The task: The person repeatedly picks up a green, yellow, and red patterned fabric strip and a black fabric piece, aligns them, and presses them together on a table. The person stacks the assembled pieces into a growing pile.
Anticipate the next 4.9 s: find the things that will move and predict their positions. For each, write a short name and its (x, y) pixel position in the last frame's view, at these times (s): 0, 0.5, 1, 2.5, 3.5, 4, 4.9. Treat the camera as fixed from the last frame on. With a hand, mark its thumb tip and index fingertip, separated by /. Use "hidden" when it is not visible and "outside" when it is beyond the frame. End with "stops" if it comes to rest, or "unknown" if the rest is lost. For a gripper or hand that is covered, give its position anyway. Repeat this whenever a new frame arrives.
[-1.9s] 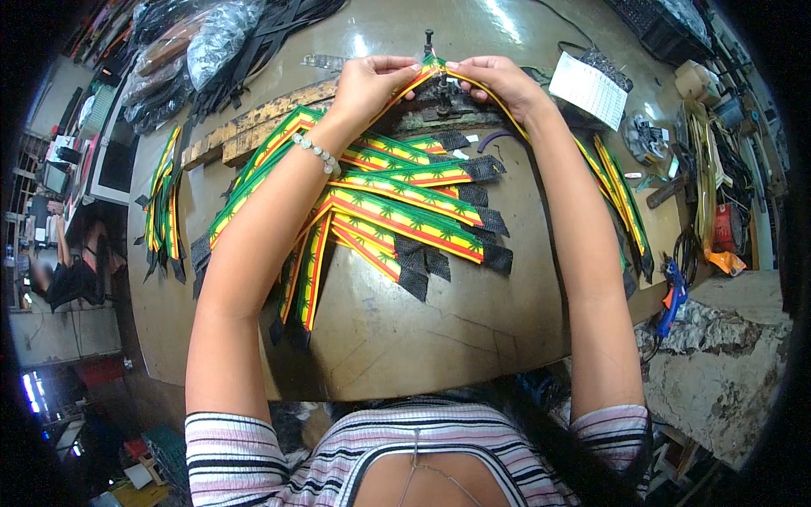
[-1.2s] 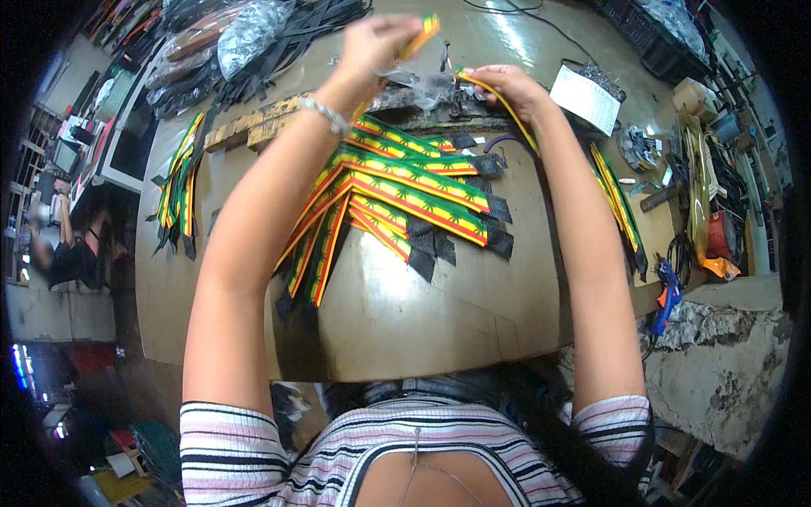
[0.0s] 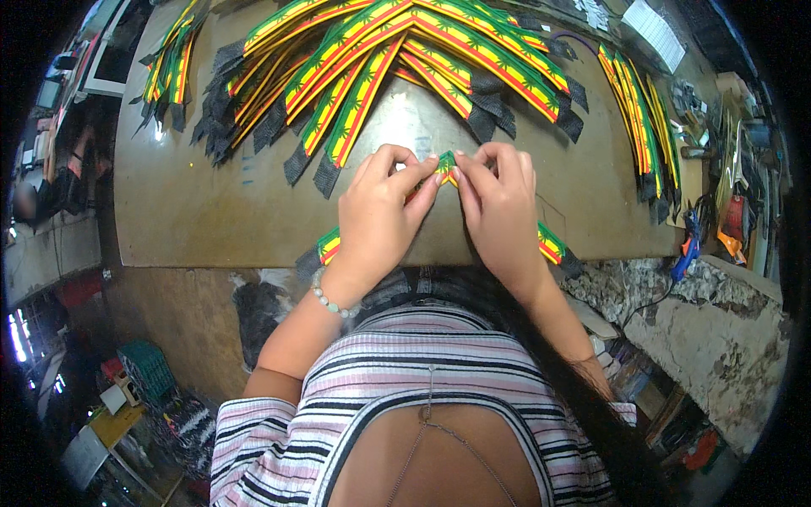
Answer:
green, yellow and red patterned strip: (340, 238) (340, 241) (419, 190) (342, 73) (342, 73) (342, 73) hidden
green, yellow and red patterned strip: (542, 237) (537, 233) (490, 208) (498, 64) stops
green, yellow and red patterned strip: hidden hidden hidden outside outside outside (413, 181)
green, yellow and red patterned strip: hidden hidden hidden (591, 10) (563, 9) (564, 12) (492, 184)
left hand: (436, 179)/(432, 162) (436, 181)/(433, 165) (435, 174)/(427, 158) outside outside outside (427, 188)/(423, 164)
right hand: (462, 180)/(463, 159) (466, 187)/(451, 145) (486, 205)/(497, 167) outside outside outside (494, 161)/(495, 139)

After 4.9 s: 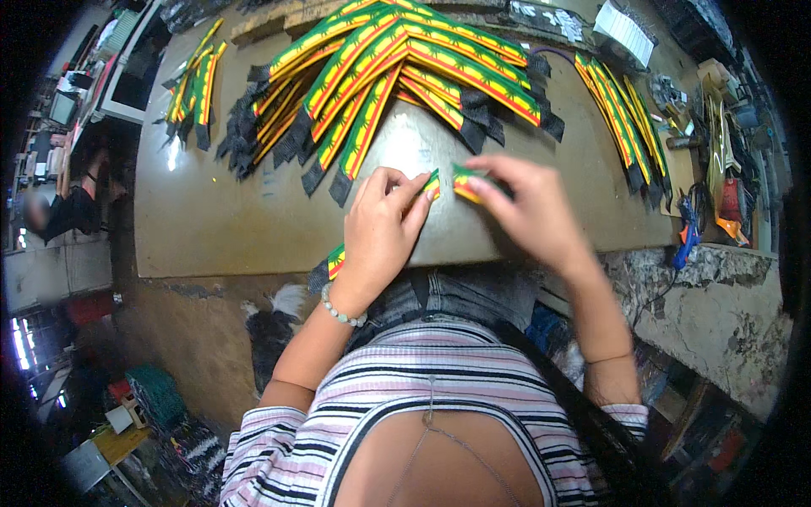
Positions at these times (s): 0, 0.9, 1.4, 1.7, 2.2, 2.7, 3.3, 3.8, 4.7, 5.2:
green, yellow and red patterned strip: (418, 196) (342, 254) (342, 251) (397, 197) (339, 95) (353, 65) stops
green, yellow and red patterned strip: (488, 190) (529, 241) (480, 205) (466, 226) (471, 45) (482, 60) stops
green, yellow and red patterned strip: hidden hidden hidden hidden hidden (203, 66) outside (449, 2) (449, 4) (432, 92)
green, yellow and red patterned strip: hidden hidden hidden hidden (598, 86) (627, 62) (540, 30) (537, 31) (537, 30) outside
left hand: (429, 196)/(424, 174) (429, 199)/(426, 181) (425, 189)/(420, 178) (432, 193)/(420, 189) outside (206, 73)/(194, 83) outside outside outside outside
right hand: (484, 163)/(485, 146) (453, 209)/(445, 178) (473, 203)/(477, 172) (487, 194)/(490, 172) (594, 81)/(608, 82) (626, 45)/(628, 46) outside/(511, 1) outside/(507, 3) outside/(507, 5) outside

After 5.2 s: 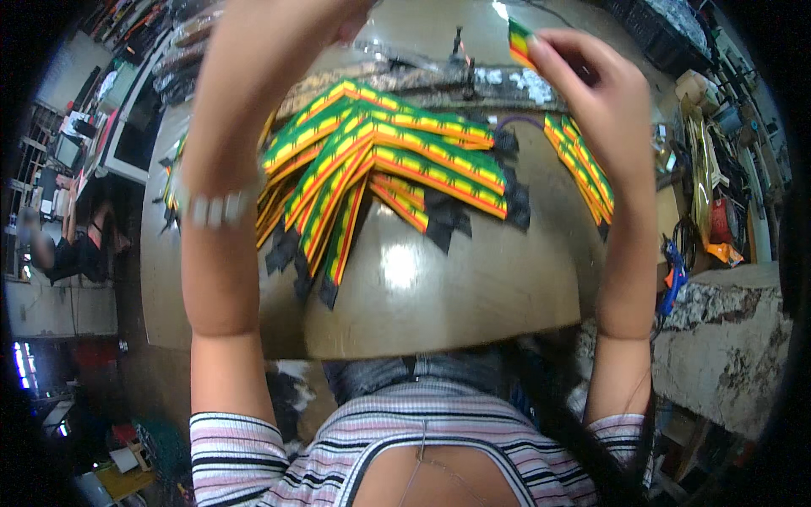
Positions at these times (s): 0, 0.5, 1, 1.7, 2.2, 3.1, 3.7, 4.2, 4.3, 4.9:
green, yellow and red patterned strip: (401, 187) (393, 285) (401, 287) (396, 282) (309, 162) (331, 169) stops
green, yellow and red patterned strip: (525, 51) (465, 277) (517, 313) (461, 301) (425, 135) (451, 164) stops
green, yellow and red patterned strip: hidden hidden hidden hidden hidden (200, 39) (425, 79) (424, 85) stops
green, yellow and red patterned strip: hidden hidden hidden hidden (579, 147) (595, 153) (513, 88) stops
left hand: outside (413, 287)/(408, 271) (413, 287)/(407, 272) (424, 291)/(412, 272) (341, 73)/(322, 51) (190, 40)/(209, 36) (448, 60)/(446, 65) stops
right hand: (529, 59)/(529, 50) (444, 282)/(446, 268) (440, 286)/(434, 264) (446, 305)/(446, 285) (579, 157)/(586, 146) (581, 138)/(590, 140) (482, 57)/(480, 64) (476, 63)/(476, 71) stops

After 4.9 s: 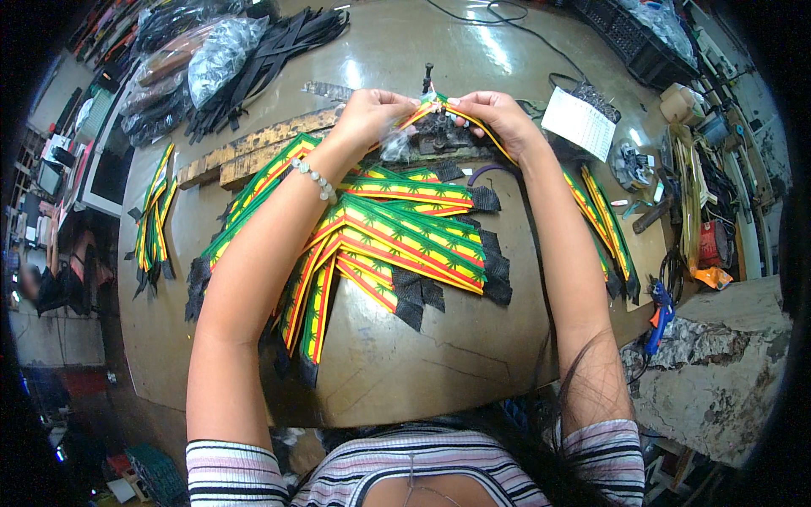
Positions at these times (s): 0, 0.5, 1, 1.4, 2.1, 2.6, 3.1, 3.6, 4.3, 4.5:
green, yellow and red patterned strip: (393, 132) (361, 15) (311, 386) (317, 385) (318, 388) (313, 388) (310, 385) (311, 387) (305, 318) (271, 252)
green, yellow and red patterned strip: (485, 131) (480, 103) (432, 340) (435, 330) (472, 361) (466, 362) (465, 363) (464, 361) (427, 364) (413, 223)
left hand: (414, 105)/(416, 111) (344, 32)/(354, 2) (378, 353)/(373, 336) (382, 351)/(376, 333) (382, 356)/(375, 340) (378, 353)/(374, 337) (380, 355)/(376, 337) (381, 355)/(377, 336) (353, 335)/(346, 320) (334, 179)/(305, 154)
right hand: (449, 103)/(450, 110) (496, 122)/(502, 101) (411, 350)/(412, 332) (409, 343)/(412, 326) (406, 352)/(396, 329) (397, 354)/(384, 329) (405, 361)/(400, 328) (400, 366)/(396, 339) (498, 289)/(493, 259) (556, 184)/(568, 180)

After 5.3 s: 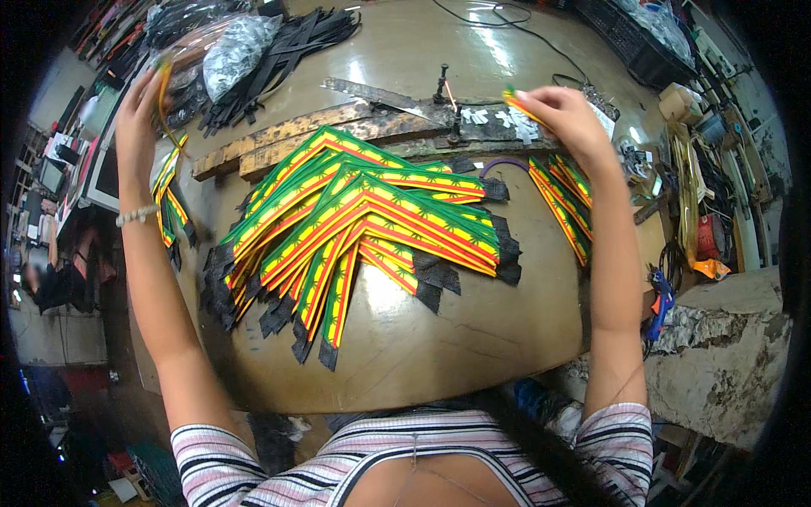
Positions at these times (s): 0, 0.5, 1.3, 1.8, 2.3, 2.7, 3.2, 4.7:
green, yellow and red patterned strip: (163, 101) (397, 124) (396, 133) (395, 135) (355, 267) (329, 371) (334, 371) (313, 217)
green, yellow and red patterned strip: (532, 114) (494, 128) (497, 129) (497, 132) (504, 69) (446, 343) (496, 372) (429, 198)
left hand: (161, 85)/(167, 76) (430, 93)/(426, 96) (435, 99)/(431, 99) (436, 100)/(431, 99) outside/(351, 14) (401, 338)/(395, 319) (404, 339)/(399, 322) (227, 127)/(224, 123)
right hand: (518, 99)/(520, 108) (459, 94)/(460, 106) (457, 95)/(460, 106) (455, 97)/(459, 107) (504, 69)/(501, 60) (428, 333)/(431, 315) (425, 331)/(426, 315) (545, 179)/(554, 169)

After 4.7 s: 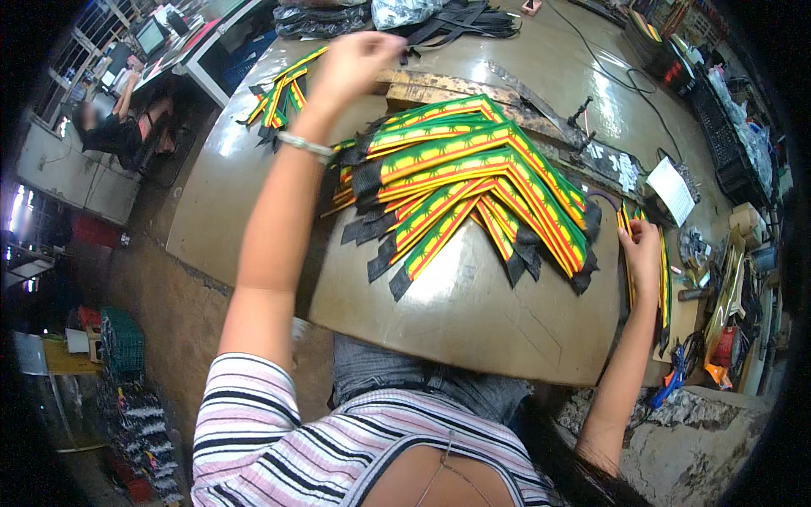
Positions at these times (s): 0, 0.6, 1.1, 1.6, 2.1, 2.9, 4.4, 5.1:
green, yellow and red patterned strip: hidden (293, 114) (295, 119) (301, 94) (519, 127) (517, 136) (393, 325) (394, 328)
green, yellow and red patterned strip: (627, 228) (650, 210) (644, 218) (650, 224) (604, 164) (605, 169) (520, 319) (541, 354)
left hand: (400, 51)/(392, 48) (306, 94)/(298, 102) (301, 105)/(290, 111) (326, 85)/(330, 79) (567, 117)/(562, 116) (564, 122)/(561, 123) (479, 303)/(481, 286) (479, 305)/(482, 291)
right hand: (622, 229)/(632, 225) (650, 204)/(658, 209) (645, 204)/(649, 189) (644, 195)/(645, 182) (591, 129)/(586, 141) (587, 131)/(583, 142) (506, 305)/(510, 293) (502, 322)/(497, 291)

